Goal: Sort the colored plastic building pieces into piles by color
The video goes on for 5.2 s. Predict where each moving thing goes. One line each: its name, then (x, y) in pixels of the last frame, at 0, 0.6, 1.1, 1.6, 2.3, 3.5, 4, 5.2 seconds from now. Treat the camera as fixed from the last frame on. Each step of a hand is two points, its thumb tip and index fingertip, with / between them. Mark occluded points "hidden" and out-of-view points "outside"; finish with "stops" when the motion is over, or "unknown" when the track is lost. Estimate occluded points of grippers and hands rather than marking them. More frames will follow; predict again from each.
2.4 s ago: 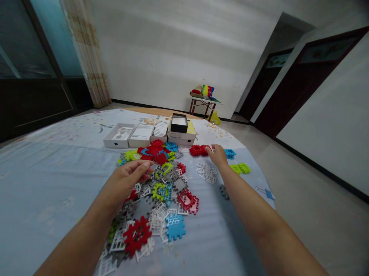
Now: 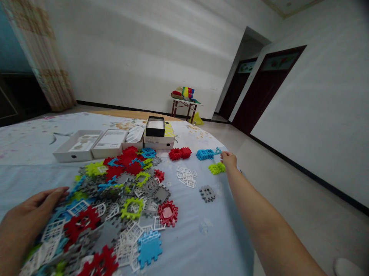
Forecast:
blue open-frame piece: (218, 151) (203, 142) (203, 158) (203, 158) (203, 158) (203, 158) (203, 158) hidden
gray toothed frame piece: (152, 186) (152, 186) (152, 186) (155, 191) (159, 198) (205, 191) hidden (210, 195)
red square frame piece: (168, 213) (168, 213) (168, 213) (168, 213) (168, 213) (168, 213) (168, 213) (156, 202)
right hand: (222, 152)/(221, 153) (208, 142)/(207, 144) (198, 146)/(195, 145) (153, 186)/(152, 178) (166, 196)/(164, 192) (201, 196)/(201, 181) (190, 210)/(185, 190) (160, 204)/(156, 200)

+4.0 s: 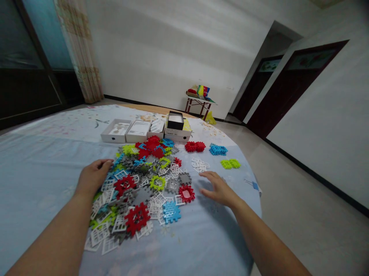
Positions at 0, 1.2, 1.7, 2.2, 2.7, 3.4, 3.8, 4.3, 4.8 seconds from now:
red square frame piece: (186, 193) (175, 180) (179, 179) (180, 177) (192, 145) stops
small red toothed piece: (178, 162) (178, 162) (178, 162) (178, 162) (178, 162) (182, 158) (180, 160) (179, 162) (201, 144)
left hand: (112, 163)/(112, 163) (126, 160)/(126, 162) (107, 160)/(108, 160) (108, 159)/(109, 161) (116, 160)/(117, 163) stops
right hand: (203, 192)/(199, 175) (179, 182)/(176, 178) (183, 178)/(183, 168) (181, 183)/(183, 167) (192, 146)/(196, 142) (184, 159)/(183, 154) (179, 164)/(177, 161) (181, 167)/(176, 158) (200, 146)/(202, 141)

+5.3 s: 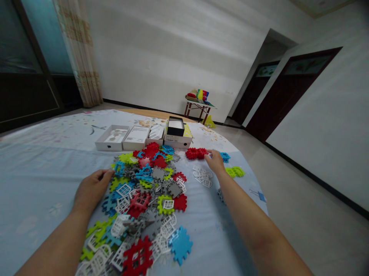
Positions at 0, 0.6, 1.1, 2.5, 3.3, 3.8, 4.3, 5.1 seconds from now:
solid gray square tile: (175, 190) (175, 190) (177, 188) (224, 190) (225, 194) stops
white lattice window piece: (168, 204) (168, 204) (168, 204) (168, 204) (168, 204) (168, 204) (177, 202) (193, 182)
right hand: (206, 156)/(206, 152) (201, 160)/(200, 156) (173, 203)/(172, 188) (226, 199)/(219, 179) (228, 204)/(218, 185) (208, 193)/(203, 176) (182, 203)/(179, 203) (192, 185)/(188, 181)

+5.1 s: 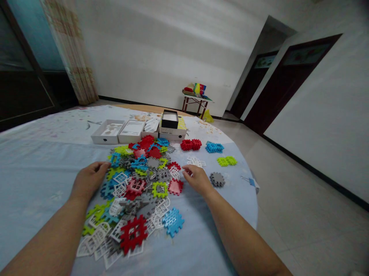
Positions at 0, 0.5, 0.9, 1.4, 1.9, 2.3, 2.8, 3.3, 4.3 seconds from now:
white lattice window piece: (186, 170) (196, 165) hidden hidden hidden hidden hidden hidden hidden
solid red square tile: (175, 186) (175, 186) (175, 186) (177, 186) (179, 171) (179, 173) (182, 168) (186, 144) (185, 144)
right hand: (184, 172)/(181, 169) (174, 177)/(173, 169) (193, 162)/(191, 158) (180, 181)/(179, 179) (182, 171)/(182, 171) (179, 176)/(181, 171) (179, 173)/(182, 162) (187, 144)/(190, 137) (176, 169)/(176, 166)

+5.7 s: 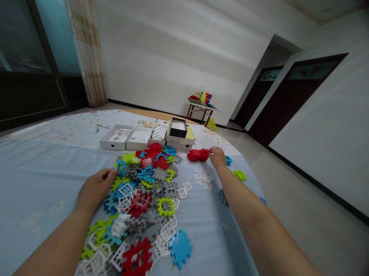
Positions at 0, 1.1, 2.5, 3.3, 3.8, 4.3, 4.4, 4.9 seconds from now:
blue brick-pattern square tile: (181, 248) (181, 248) (181, 230) (206, 187) (230, 156) (226, 159) stops
right hand: (211, 154)/(208, 152) (209, 159)/(204, 159) (181, 253)/(178, 218) (205, 196)/(202, 181) (227, 157)/(234, 157) (227, 153)/(230, 152) (223, 153)/(224, 151) (176, 176)/(175, 171)

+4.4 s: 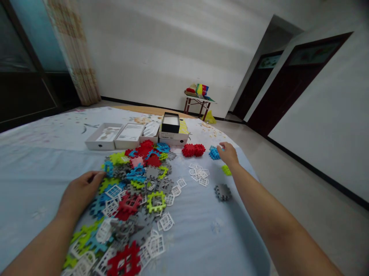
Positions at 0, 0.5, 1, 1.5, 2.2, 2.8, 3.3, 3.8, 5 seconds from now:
small blue toothed frame: (137, 173) (137, 173) (135, 176) (136, 176) (204, 146) (220, 152) stops
blue toothed square piece: (163, 147) (163, 147) (163, 147) (163, 147) (163, 147) (163, 147) (163, 147) (162, 147) (161, 164)
right hand: (218, 147)/(220, 144) (167, 175)/(166, 170) (137, 186)/(137, 180) (140, 187)/(139, 182) (208, 145)/(206, 144) (219, 140)/(216, 139) (194, 146)/(190, 145) (161, 149)/(164, 146) (174, 173)/(171, 171)

